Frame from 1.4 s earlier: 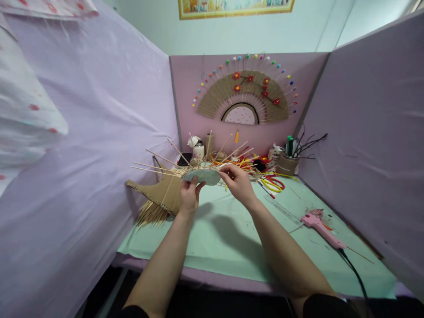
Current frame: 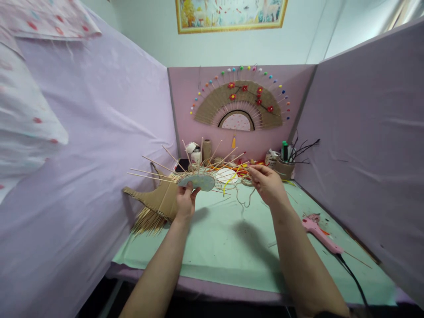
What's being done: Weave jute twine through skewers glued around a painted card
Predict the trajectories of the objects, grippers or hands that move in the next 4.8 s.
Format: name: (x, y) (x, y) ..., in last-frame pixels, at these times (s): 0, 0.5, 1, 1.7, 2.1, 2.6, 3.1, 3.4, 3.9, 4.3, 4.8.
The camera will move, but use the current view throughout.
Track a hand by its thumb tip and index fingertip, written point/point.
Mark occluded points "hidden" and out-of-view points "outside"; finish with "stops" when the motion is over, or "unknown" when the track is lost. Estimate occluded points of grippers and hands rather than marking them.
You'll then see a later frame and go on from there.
painted semicircular card with skewers: (197, 182) (200, 182) (207, 184) (212, 187) (209, 185) (203, 182) (199, 181) (198, 180) (197, 179) (194, 179) (202, 182)
strand of jute twine: (241, 184) (226, 190) (228, 189) (242, 199) (238, 198) (229, 194) (223, 196) (222, 196) (228, 192) (240, 197) (255, 182)
left hand: (191, 182)/(187, 179) (194, 183)/(191, 180) (203, 188)/(200, 182) (211, 193)/(209, 186) (204, 188)/(201, 183) (197, 184)/(194, 181) (193, 182)/(190, 179) (192, 182)/(189, 179) (190, 181)/(187, 179) (188, 181)/(185, 179) (198, 184)/(193, 181)
right hand: (249, 169)/(249, 168) (229, 195)/(231, 200) (227, 202)/(229, 186) (221, 204)/(224, 187) (225, 203)/(227, 189) (229, 195)/(229, 192) (223, 198)/(223, 196) (225, 195)/(224, 198) (226, 194)/(224, 200) (242, 193)/(241, 196) (270, 176)/(267, 178)

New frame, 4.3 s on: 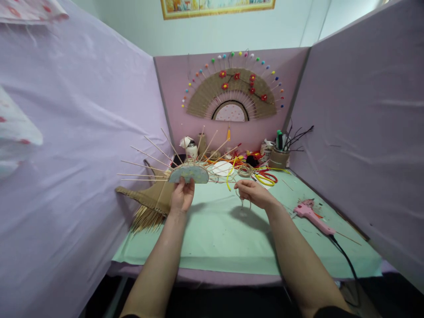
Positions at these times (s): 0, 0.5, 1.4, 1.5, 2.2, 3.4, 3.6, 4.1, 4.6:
painted semicircular card with skewers: (189, 174) (197, 176) (191, 174) (193, 174) (199, 177) (194, 167) (196, 167) (196, 167) (204, 170)
strand of jute twine: (237, 188) (250, 173) (225, 193) (223, 195) (216, 195) (239, 184) (243, 185) (243, 184) (222, 196)
left hand: (183, 177)/(180, 175) (193, 178)/(188, 176) (186, 177)/(182, 174) (187, 177)/(183, 175) (191, 178)/(189, 174) (199, 171)/(194, 167) (201, 172)/(196, 168) (201, 172)/(196, 168) (207, 174)/(204, 169)
right hand: (237, 184)/(237, 188) (265, 165)/(262, 168) (228, 194)/(229, 200) (224, 197)/(226, 203) (217, 196)/(216, 183) (254, 179)/(254, 181) (264, 171)/(262, 174) (258, 173)/(259, 178) (222, 207)/(227, 213)

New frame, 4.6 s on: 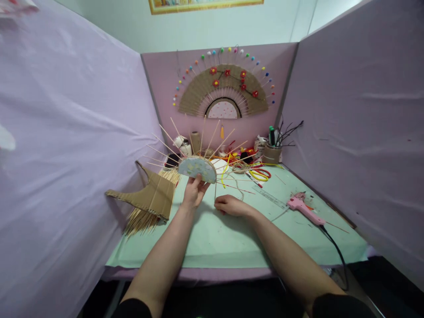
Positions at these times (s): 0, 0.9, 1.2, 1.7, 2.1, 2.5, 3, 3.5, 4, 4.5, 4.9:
painted semicircular card with skewers: (197, 169) (194, 169) (190, 168) (191, 168) (191, 167) (185, 167) (199, 169) (203, 171) (204, 171) (208, 173) (208, 174)
strand of jute twine: (216, 194) (213, 202) (216, 199) (234, 183) (235, 182) (231, 179) (214, 197) (215, 197) (218, 190) (226, 191) (226, 192)
left hand: (200, 173)/(197, 168) (192, 171)/(198, 166) (191, 170)/(192, 166) (191, 171)/(192, 167) (191, 171)/(192, 167) (187, 170)/(186, 167) (198, 174)/(199, 167) (201, 175)/(207, 169) (204, 177)/(207, 168) (208, 178)/(211, 171) (207, 178)/(209, 172)
right hand: (217, 205)/(221, 210) (215, 216)/(217, 220) (224, 206)/(222, 211) (250, 183)/(247, 186) (251, 175)/(250, 177) (238, 185)/(239, 189) (214, 211)/(214, 215) (212, 209)/(213, 203) (218, 193)/(217, 199) (228, 184)/(228, 187) (227, 185)/(228, 188)

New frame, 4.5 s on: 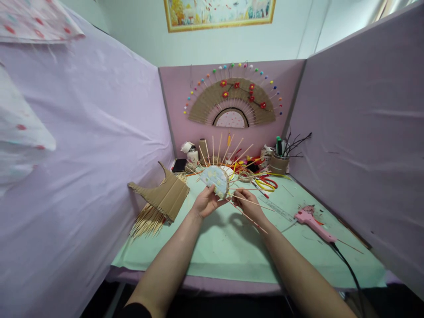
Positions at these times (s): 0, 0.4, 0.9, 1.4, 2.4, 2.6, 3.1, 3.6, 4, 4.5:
strand of jute twine: (233, 199) (232, 199) (228, 195) (230, 197) (231, 196) (230, 196) (232, 196) (241, 208) (243, 215) (241, 214)
left hand: (215, 185)/(217, 178) (214, 184)/(216, 179) (212, 184)/(216, 179) (215, 185)/(219, 182) (214, 185)/(218, 181) (214, 185)/(219, 181) (214, 183)/(218, 179) (215, 183)/(215, 178) (215, 183)/(215, 179) (212, 183)/(210, 174)
right hand: (234, 191)/(234, 195) (233, 192)/(235, 196) (230, 197)/(230, 189) (231, 196)/(230, 197) (233, 193)/(233, 192) (232, 194)/(232, 192) (234, 191)/(233, 192) (250, 185)/(247, 188) (311, 216)/(321, 211) (308, 221)/(316, 221)

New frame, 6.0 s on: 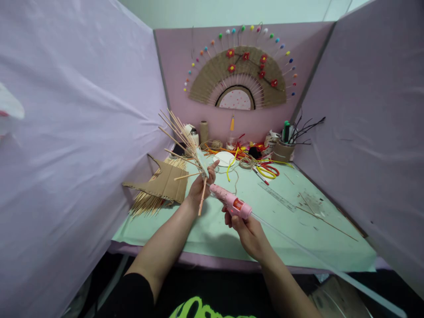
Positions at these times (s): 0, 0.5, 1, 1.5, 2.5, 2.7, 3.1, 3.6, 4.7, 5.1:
strand of jute twine: (231, 187) (218, 192) stops
pink hot glue gun: (230, 202) (232, 202) (225, 195) (224, 195) (224, 196) (224, 198) (223, 198) (226, 198) stops
right hand: (233, 214)/(224, 211) (234, 211)/(228, 207) (233, 203)/(226, 200) (234, 202)/(227, 197) (229, 206)/(226, 206) (228, 207)/(226, 205) (227, 206)/(225, 205) (228, 207)/(226, 205) stops

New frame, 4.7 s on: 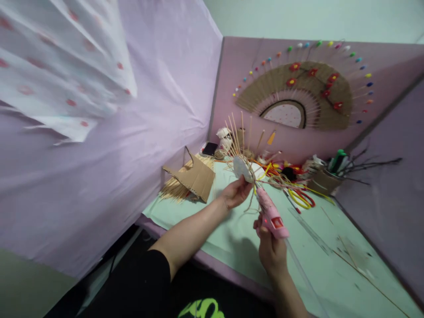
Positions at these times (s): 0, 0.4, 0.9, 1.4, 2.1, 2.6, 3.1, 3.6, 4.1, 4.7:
painted semicircular card with skewers: (242, 169) (243, 168) (243, 169) (244, 169) (244, 169) (248, 169) (250, 170) (249, 168) (251, 173) (253, 175)
strand of jute twine: (251, 201) (250, 201) (250, 202) (251, 202) (248, 202) (255, 206) (254, 207) (254, 195) (266, 204) (266, 206)
pink hot glue gun: (271, 214) (271, 213) (273, 216) (273, 215) (275, 215) (339, 218) (344, 235) (357, 243) stops
left hand: (242, 177)/(248, 171) (242, 176)/(248, 171) (242, 176)/(249, 171) (243, 176)/(249, 170) (243, 176)/(250, 171) (244, 175)/(254, 172) (246, 177)/(251, 175) (248, 175)/(249, 172) (250, 178)/(255, 175) (252, 181)/(258, 176)
right hand: (261, 225)/(257, 220) (261, 225)/(258, 220) (262, 225)/(259, 222) (263, 225)/(260, 223) (268, 225)/(263, 221) (327, 224)/(323, 222) (344, 230)/(350, 224) (252, 197)/(249, 209) (272, 192)/(268, 200) (273, 191)/(271, 200)

